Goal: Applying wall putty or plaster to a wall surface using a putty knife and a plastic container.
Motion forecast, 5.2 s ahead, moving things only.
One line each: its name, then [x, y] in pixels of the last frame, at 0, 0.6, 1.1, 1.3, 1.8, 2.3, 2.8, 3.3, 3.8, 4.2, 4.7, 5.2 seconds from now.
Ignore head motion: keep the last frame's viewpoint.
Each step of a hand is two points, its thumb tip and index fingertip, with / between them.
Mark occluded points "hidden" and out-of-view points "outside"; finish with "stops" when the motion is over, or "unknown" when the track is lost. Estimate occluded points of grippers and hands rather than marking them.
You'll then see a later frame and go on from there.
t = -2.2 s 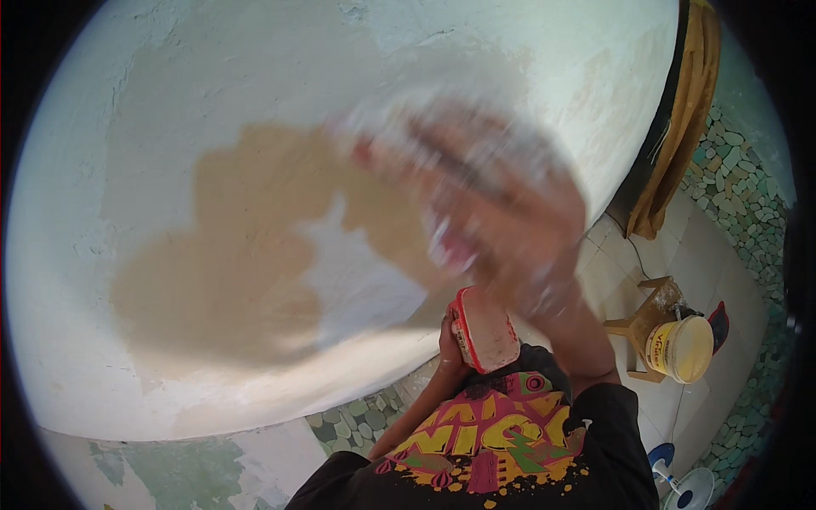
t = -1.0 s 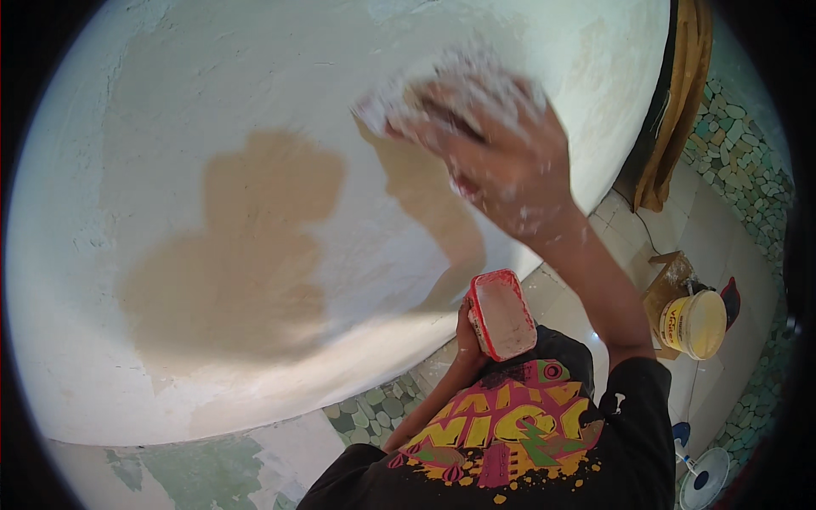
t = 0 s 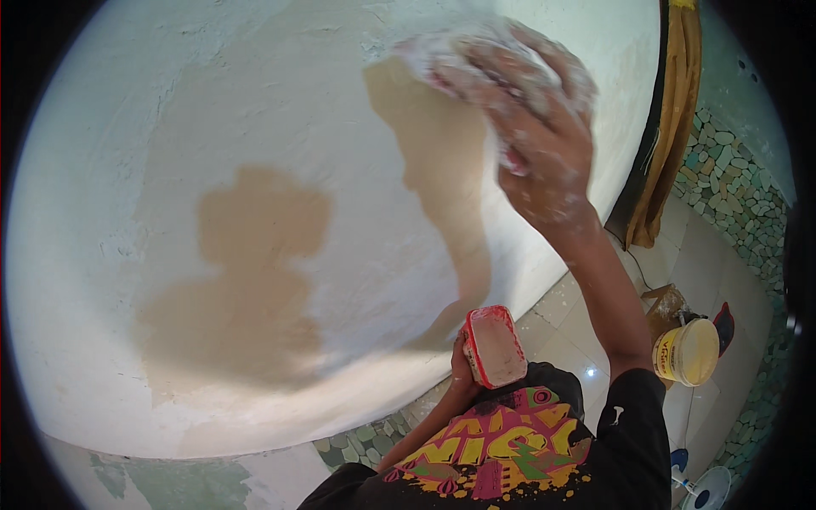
red-handled putty knife: [465, 70] [472, 38] [598, 88] [597, 72] [456, 31] [408, 167] [553, 68] outside [270, 86] [242, 171] [233, 221] [229, 279]
red plastic putty container: [495, 347] [497, 355] [507, 334] [493, 350] [499, 339] [484, 357] [496, 351] [490, 366] [434, 395] [408, 394] [407, 390] [405, 401]
left hand: [461, 330]/[492, 320] [463, 338]/[493, 324] [472, 320]/[501, 309] [459, 337]/[488, 323] [466, 329]/[494, 315] [455, 342]/[483, 333] [461, 338]/[490, 328] [450, 346]/[481, 335] [399, 372]/[431, 364] [372, 376]/[403, 366] [375, 373]/[404, 363] [374, 381]/[404, 372]
right hand: [487, 131]/[450, 85] [503, 111]/[463, 59] [608, 92]/[594, 62] [616, 70]/[596, 47] [455, 94]/[431, 36] [398, 226]/[387, 165] [536, 94]/[524, 41] outside [314, 125]/[224, 70] [304, 205]/[201, 187] [282, 223]/[195, 212] [283, 286]/[177, 264]

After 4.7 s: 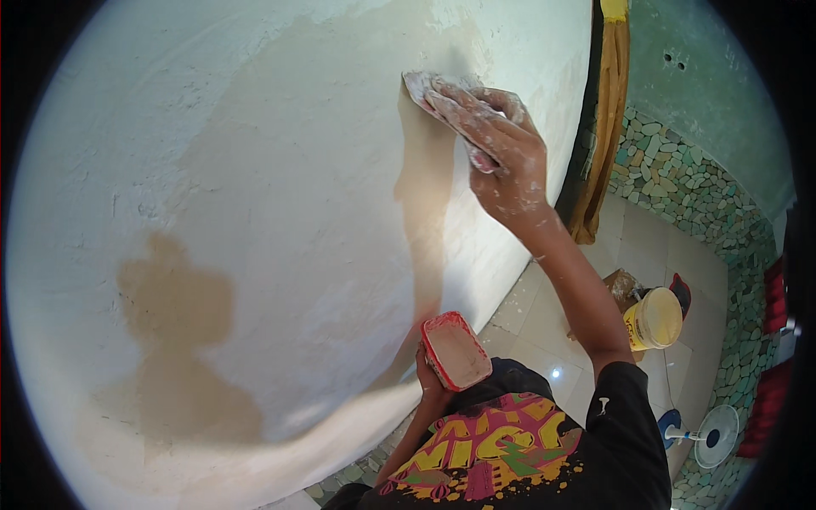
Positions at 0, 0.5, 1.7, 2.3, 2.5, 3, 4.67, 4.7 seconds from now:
red-handled putty knife: [449, 112] [468, 138] [526, 97] [489, 67] [480, 116] [476, 116] [489, 107] [489, 115]
red plastic putty container: [456, 351] [458, 361] [455, 372] [460, 370] [459, 381] [459, 369] [457, 353] [458, 355]
left hand: [422, 343]/[446, 327] [424, 350]/[449, 335] [417, 366]/[440, 348] [423, 367]/[444, 348] [423, 376]/[444, 357] [422, 368]/[442, 350] [426, 352]/[444, 334] [426, 352]/[445, 334]
right hand: [478, 123]/[437, 92] [491, 154]/[453, 108] [521, 116]/[516, 78] [500, 108]/[493, 61] [486, 149]/[472, 104] [485, 142]/[462, 96] [493, 133]/[484, 94] [491, 144]/[481, 105]

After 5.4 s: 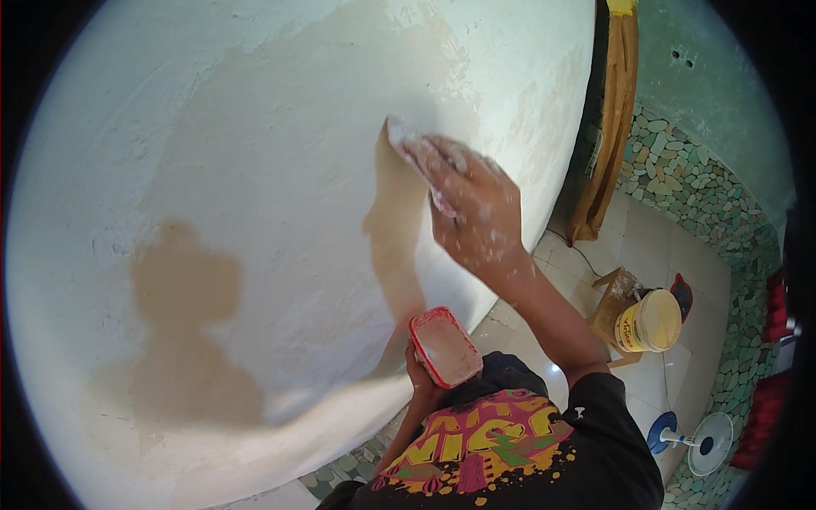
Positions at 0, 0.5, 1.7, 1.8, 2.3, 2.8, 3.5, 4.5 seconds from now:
red-handled putty knife: [421, 159] [424, 156] outside outside [534, 195] [489, 270] [487, 296] [491, 297]
red plastic putty container: [445, 347] [464, 316] [522, 320] [524, 323] [489, 316] [460, 301] [473, 298] [476, 302]
left hand: [410, 340]/[434, 325] [428, 309]/[452, 292] [486, 317]/[508, 300] [486, 322]/[508, 303] [453, 315]/[471, 295] [427, 296]/[437, 282] [441, 319]/[458, 285] [456, 309]/[458, 295]
right hand: [454, 175]/[421, 130] [463, 184]/[415, 139] [568, 36]/outside [564, 27]/outside [539, 202]/[528, 183] [494, 270]/[490, 258] [492, 302]/[482, 290] [495, 300]/[488, 293]

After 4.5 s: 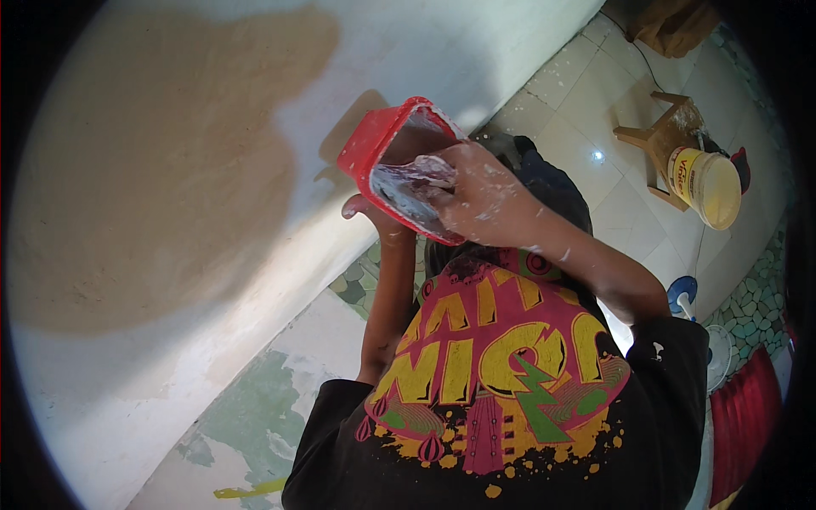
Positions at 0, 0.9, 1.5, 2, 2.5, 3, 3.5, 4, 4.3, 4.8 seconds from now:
red-handled putty knife: [421, 178] [517, 131] hidden hidden hidden hidden hidden hidden hidden hidden
red plastic putty container: [405, 166] [413, 150] [284, 447] [245, 459] [245, 437] [259, 395] [306, 393] [371, 405] [342, 425] [343, 455]
left hand: [330, 210]/[373, 141] [329, 153]/[378, 113] [196, 430]/[245, 367] [185, 444]/[221, 406] [181, 421]/[216, 377] [171, 374]/[228, 309] [173, 365]/[275, 265] [178, 374]/[327, 225] [149, 392]/[285, 207] [167, 417]/[264, 289]
right hand: [429, 191]/[415, 166] [531, 148]/[500, 104] unknown

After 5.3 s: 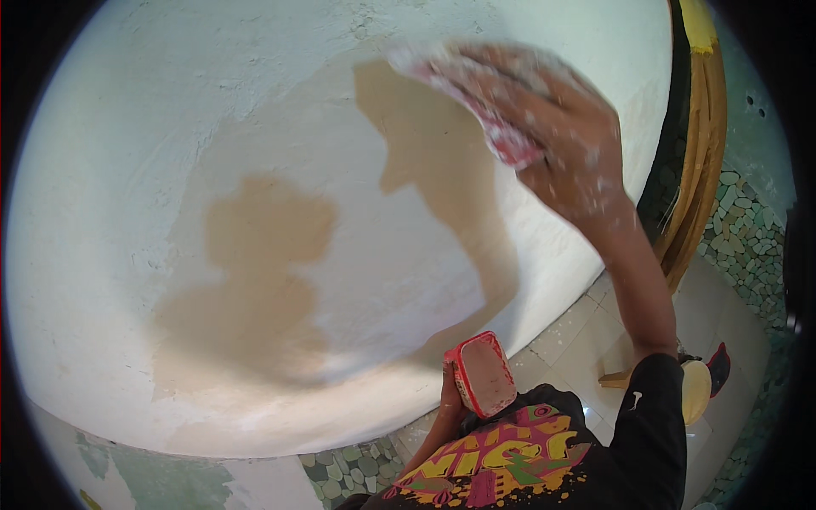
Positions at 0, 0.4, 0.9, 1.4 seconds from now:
red-handled putty knife: [469, 99] [442, 101] [426, 101] [416, 112]
red plastic putty container: [482, 374] [474, 375] [464, 376] [461, 379]
right hand: [484, 127]/[446, 84] [458, 134]/[438, 98] [451, 114]/[401, 64] [427, 149]/[408, 111]

